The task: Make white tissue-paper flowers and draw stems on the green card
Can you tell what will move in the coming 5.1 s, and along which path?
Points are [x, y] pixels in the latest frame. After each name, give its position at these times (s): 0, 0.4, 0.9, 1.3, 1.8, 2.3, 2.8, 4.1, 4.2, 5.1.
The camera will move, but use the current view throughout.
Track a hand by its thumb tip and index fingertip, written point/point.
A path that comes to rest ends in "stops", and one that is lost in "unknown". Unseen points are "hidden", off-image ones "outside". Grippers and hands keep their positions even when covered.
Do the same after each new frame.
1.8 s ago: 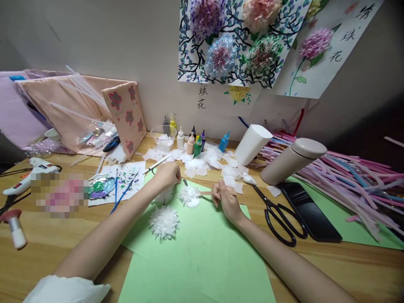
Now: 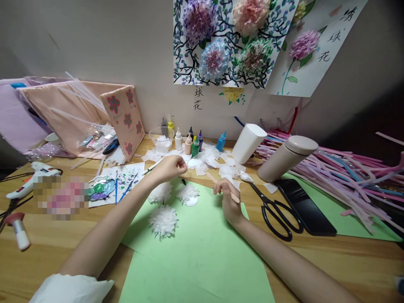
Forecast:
wooden craft stick: [223, 188] [216, 191] [220, 186] [225, 201] [216, 201] [215, 194] [219, 201] [218, 198] [222, 196] [221, 196]
white tissue square: [186, 163] [200, 199] [197, 198] [198, 198] [193, 199] hidden hidden hidden hidden hidden
left hand: [186, 170]/[185, 172] [192, 196]/[193, 198] [197, 195]/[195, 196] [193, 192]/[193, 193] [193, 192]/[193, 193] [172, 187]/[172, 185] [172, 185]/[177, 184] [177, 179]/[181, 183] [183, 173]/[188, 176] unknown
right hand: [224, 182]/[218, 193] [206, 190]/[212, 195] [211, 186]/[213, 192] [233, 191]/[226, 208] [219, 193]/[217, 211] [216, 182]/[216, 202] [222, 189]/[220, 210] [218, 186]/[217, 205] [224, 185]/[221, 205] [225, 184]/[221, 204]

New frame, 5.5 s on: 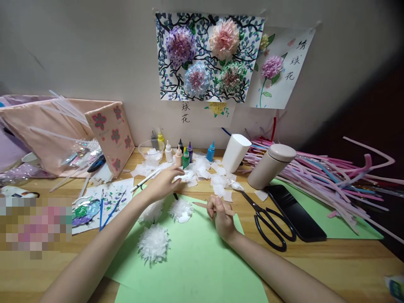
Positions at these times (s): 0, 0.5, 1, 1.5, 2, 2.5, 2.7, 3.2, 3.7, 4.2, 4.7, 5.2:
wooden craft stick: [213, 209] [210, 195] [208, 201] [209, 225] [206, 221] [205, 221] [204, 219] [208, 225] [209, 226] [209, 225] [208, 223] [204, 204]
white tissue square: [186, 176] [195, 193] [193, 204] [185, 214] [185, 214] hidden hidden hidden hidden hidden hidden hidden
white tissue square: hidden hidden hidden hidden hidden hidden hidden hidden [177, 173] [168, 179] [166, 178] [189, 197]
left hand: [182, 178]/[187, 177] [193, 193]/[194, 192] [192, 201]/[190, 197] [182, 208]/[184, 205] [177, 196]/[180, 195] [168, 194]/[172, 194] [167, 194]/[172, 195] [176, 183]/[177, 184] [176, 177]/[179, 175] [167, 180]/[169, 174] [166, 178]/[165, 175] [188, 200]/[187, 191]
right hand: [216, 196]/[212, 216] [202, 199]/[206, 196] [200, 203]/[205, 205] [210, 215]/[211, 234] [201, 211]/[206, 228] [201, 209]/[204, 228] [200, 208]/[203, 226] [209, 217]/[209, 234] [210, 218]/[211, 235] [210, 216]/[211, 233] [210, 214]/[209, 231] [200, 199]/[200, 200]

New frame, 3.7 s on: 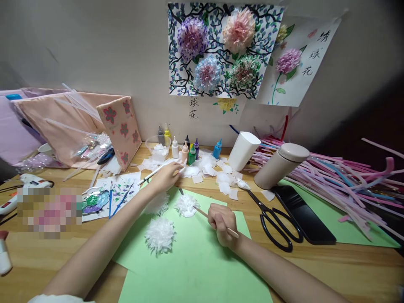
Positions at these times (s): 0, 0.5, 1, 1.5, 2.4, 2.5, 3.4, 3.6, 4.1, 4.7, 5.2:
wooden craft stick: [215, 221] [215, 221] [214, 219] [210, 200] [213, 196] [213, 196] [214, 198] [213, 198] [218, 202] [216, 217] [208, 215]
white tissue square: [183, 168] [174, 175] [172, 173] [195, 193] [202, 193] [202, 193] [205, 194] [203, 192] [198, 195] [190, 212] [188, 210]
left hand: [182, 173]/[185, 171] [173, 175]/[175, 170] [172, 174]/[171, 170] [194, 196]/[193, 186] [201, 195]/[200, 194] [200, 193]/[200, 194] [205, 197]/[204, 194] [202, 192]/[201, 193] [199, 193]/[198, 191] [188, 206]/[191, 207] [187, 199]/[188, 200]
right hand: [217, 214]/[217, 230] [216, 212]/[217, 229] [216, 210]/[215, 226] [206, 195]/[207, 197] [206, 197]/[212, 200] [206, 197]/[213, 200] [206, 198]/[214, 202] [205, 199]/[214, 202] [208, 199]/[212, 202] [220, 209]/[214, 224] [208, 211]/[204, 222]

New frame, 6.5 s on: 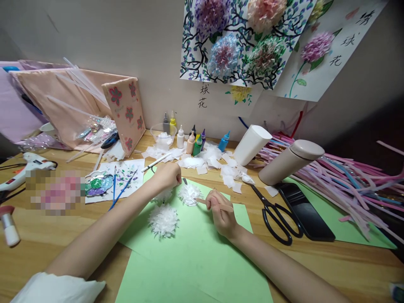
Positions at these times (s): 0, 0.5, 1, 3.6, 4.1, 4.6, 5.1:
wooden craft stick: [213, 205] [208, 200] [216, 209] [219, 169] [218, 183] [236, 200] [225, 215]
white tissue square: hidden hidden hidden hidden [188, 172] [201, 206] [198, 201]
left hand: [175, 182]/[179, 183] [176, 182]/[179, 183] [176, 182]/[180, 183] [181, 174]/[178, 169] [193, 178]/[191, 172] [204, 200]/[201, 199] [202, 195]/[199, 194]
right hand: [213, 197]/[209, 210] [206, 193]/[205, 206] [214, 201]/[212, 214] [219, 180]/[215, 180] [211, 183]/[210, 182] [228, 193]/[219, 193] [233, 208]/[220, 220]

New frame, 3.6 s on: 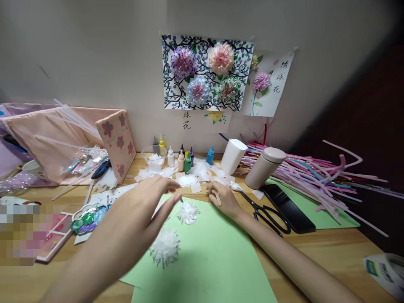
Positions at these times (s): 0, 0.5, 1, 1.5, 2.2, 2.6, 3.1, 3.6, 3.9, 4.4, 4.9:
wooden craft stick: [210, 182] [212, 196] [229, 209] [222, 226] [215, 224] [210, 213] [200, 197] [221, 214] [215, 215] [210, 208] [217, 210]
white tissue square: hidden [183, 190] [200, 221] [196, 217] hidden hidden hidden hidden hidden hidden hidden
left hand: [178, 194]/[175, 189] [188, 194]/[186, 189] [201, 215]/[198, 214] [199, 210]/[196, 210] [182, 194]/[183, 196] [180, 199]/[183, 195] [180, 199]/[183, 195] [180, 199]/[183, 196] [180, 199]/[182, 195] [180, 199]/[182, 195] [180, 199]/[182, 190]
right hand: [212, 193]/[209, 193] [205, 196]/[204, 196] [221, 204]/[214, 205] [227, 217]/[218, 231] [214, 217]/[210, 228] [208, 201]/[206, 215] [196, 184]/[198, 201] [220, 202]/[217, 219] [212, 206]/[211, 220] [205, 198]/[204, 212] [217, 198]/[214, 214]

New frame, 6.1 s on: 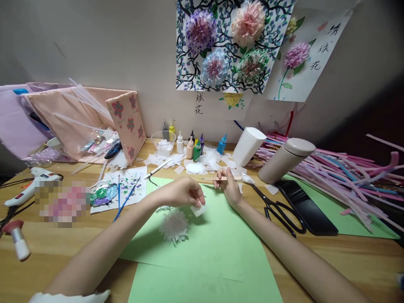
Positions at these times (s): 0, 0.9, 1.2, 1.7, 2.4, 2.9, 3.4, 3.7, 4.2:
wooden craft stick: [223, 178] [228, 207] [226, 206] [222, 204] [222, 197] [218, 194] [218, 196] [217, 198] [228, 194]
white tissue square: [199, 209] [205, 198] [205, 198] hidden hidden hidden hidden hidden hidden
left hand: [200, 207]/[204, 205] [205, 198]/[209, 195] [205, 197]/[209, 194] [187, 180]/[192, 180] [177, 188]/[183, 185] [177, 188]/[184, 184] [178, 188]/[184, 184] [178, 188]/[184, 184] [195, 179]/[197, 178]
right hand: [229, 167]/[220, 179] [228, 197]/[225, 210] [224, 196]/[221, 208] [219, 193]/[218, 205] [220, 187]/[216, 198] [215, 184]/[214, 197] [218, 185]/[216, 199] [215, 189]/[215, 203] [228, 183]/[224, 197]

